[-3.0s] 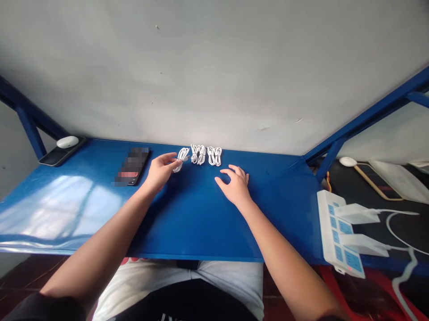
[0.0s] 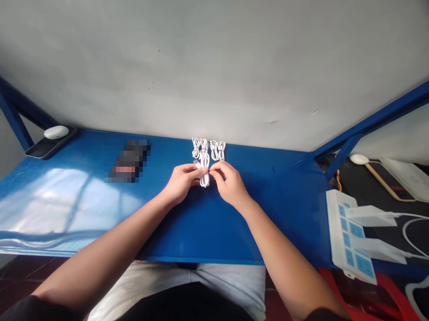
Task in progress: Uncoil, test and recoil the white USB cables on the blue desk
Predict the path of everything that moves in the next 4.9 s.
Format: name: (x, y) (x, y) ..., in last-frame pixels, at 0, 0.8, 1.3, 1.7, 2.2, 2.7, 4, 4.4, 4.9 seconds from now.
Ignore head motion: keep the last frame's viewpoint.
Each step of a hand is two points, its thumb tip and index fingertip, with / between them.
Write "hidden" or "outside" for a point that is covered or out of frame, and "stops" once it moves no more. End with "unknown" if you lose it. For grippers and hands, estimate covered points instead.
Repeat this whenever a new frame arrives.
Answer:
white USB cable: (204, 169) (206, 170) (205, 170) (206, 170) (203, 172) (206, 170) (203, 173) (217, 177) (209, 170)
left hand: (208, 169)/(207, 171) (210, 172)/(208, 172) (208, 168)/(207, 170) (211, 172)/(209, 171) (206, 170)/(207, 169) (211, 173)/(210, 171) (208, 169)/(207, 174) (213, 179)/(213, 174) (212, 174)/(211, 174)
right hand: (212, 170)/(210, 175) (210, 169)/(209, 172) (213, 170)/(210, 172) (211, 170)/(212, 172) (224, 169)/(218, 176) (210, 170)/(209, 171) (212, 173)/(210, 177) stops

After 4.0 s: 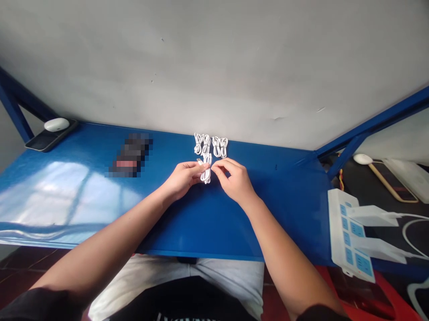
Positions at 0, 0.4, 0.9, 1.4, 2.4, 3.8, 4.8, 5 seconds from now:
white USB cable: (206, 169) (220, 173) (212, 166) (206, 166) stops
left hand: (210, 165)/(210, 170) (216, 175)/(216, 170) (214, 170)/(213, 170) (211, 165)/(209, 167) stops

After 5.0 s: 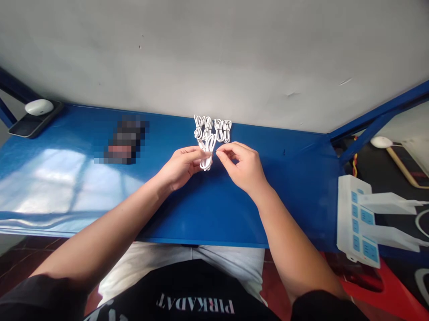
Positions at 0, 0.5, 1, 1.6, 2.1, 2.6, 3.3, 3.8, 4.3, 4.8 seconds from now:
white USB cable: (207, 152) (215, 152) (215, 157) (200, 150) (220, 180) (217, 191) (216, 209) (209, 216) stops
white USB cable: (198, 127) (198, 127) (198, 127) (198, 127) (198, 127) (198, 127) (198, 127) (198, 127) (194, 128) (211, 138)
white USB cable: (227, 130) (227, 130) (227, 130) (227, 130) (227, 130) (227, 130) (230, 135) (233, 134) (234, 133) (234, 137)
left hand: (212, 154)/(212, 154) (218, 163)/(217, 155) (217, 162)/(221, 158) (205, 147)/(209, 148) (218, 181)/(224, 177) (211, 195)/(220, 196) (210, 217)/(220, 208) (212, 199)/(215, 187) (198, 140)/(195, 138) (207, 148)/(201, 147)
right hand: (219, 154)/(216, 156) (223, 159)/(227, 162) (224, 157)/(224, 158) (224, 159)/(223, 161) (252, 142)/(251, 144) (249, 141)/(246, 138) (228, 148)/(226, 143) (222, 150)/(220, 138) (220, 152)/(220, 140) (215, 147)/(213, 150)

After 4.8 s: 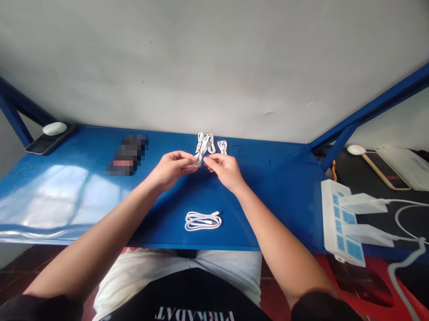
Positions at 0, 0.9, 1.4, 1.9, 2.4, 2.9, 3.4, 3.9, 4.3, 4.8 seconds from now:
white USB cable: (202, 151) (195, 158) (201, 162) (204, 165) (201, 166) (192, 160) (194, 159) (197, 164) (200, 167) (201, 167)
left hand: (198, 159)/(194, 159) (199, 164)/(195, 162) (202, 169)/(203, 164) (205, 172)/(208, 170) (203, 171)/(204, 168) (198, 162)/(197, 162) (200, 165)/(199, 161) (201, 168)/(204, 163) (202, 171)/(206, 167) (205, 173)/(206, 170)
right hand: (205, 158)/(204, 161) (203, 162)/(203, 166) (205, 165)/(205, 169) (207, 169)/(210, 170) (205, 168)/(206, 172) (204, 170)/(201, 176) (201, 164)/(202, 165) (203, 168)/(202, 170) (209, 166)/(204, 169) (209, 167)/(206, 171)

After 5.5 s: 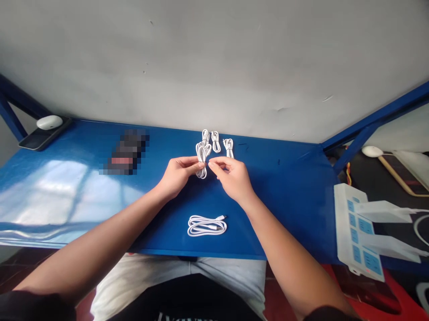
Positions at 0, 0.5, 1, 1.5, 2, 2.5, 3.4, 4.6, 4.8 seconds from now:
white USB cable: (202, 160) (206, 165) (201, 162) (202, 163) (206, 164) (211, 184) (212, 203) (211, 208) (211, 208)
left hand: (207, 164)/(207, 160) (209, 170)/(208, 166) (205, 164)/(207, 165) (203, 166)/(205, 164) (206, 170)/(211, 166) (210, 188)/(210, 182) (212, 215)/(218, 204) (206, 167)/(210, 151) (207, 167)/(211, 155)
right hand: (210, 164)/(209, 164) (210, 167)/(209, 171) (209, 165)/(202, 166) (211, 165)/(208, 167) (209, 168)/(209, 167) (243, 154)/(242, 155) (227, 157)/(230, 152) (224, 159)/(226, 162) (222, 160)/(224, 162)

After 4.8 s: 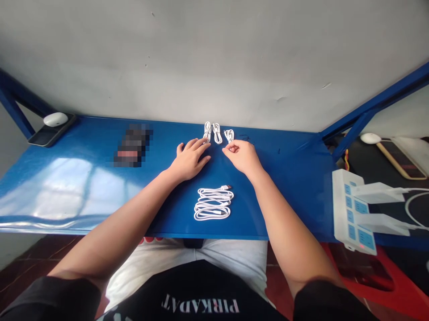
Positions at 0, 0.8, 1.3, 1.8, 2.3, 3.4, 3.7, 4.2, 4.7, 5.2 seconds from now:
white USB cable: (207, 133) (210, 142) (209, 145) (207, 151) (203, 150) (208, 158) (214, 168) (219, 175) (218, 180) (216, 181)
left hand: (209, 157)/(213, 146) (212, 152)/(208, 148) (215, 158)/(209, 147) (214, 158)/(209, 152) (209, 150)/(208, 151) (211, 162)/(213, 153) (216, 172)/(211, 157) (217, 180)/(222, 177) (219, 182)/(226, 166) (211, 154)/(211, 157)
right hand: (224, 150)/(226, 152) (214, 151)/(213, 156) (215, 149)/(213, 154) (213, 154)/(212, 155) (212, 154)/(208, 156) (222, 154)/(220, 155) (223, 151)/(221, 151) (263, 140)/(262, 138) (231, 142)/(231, 134) (221, 147)/(219, 148)

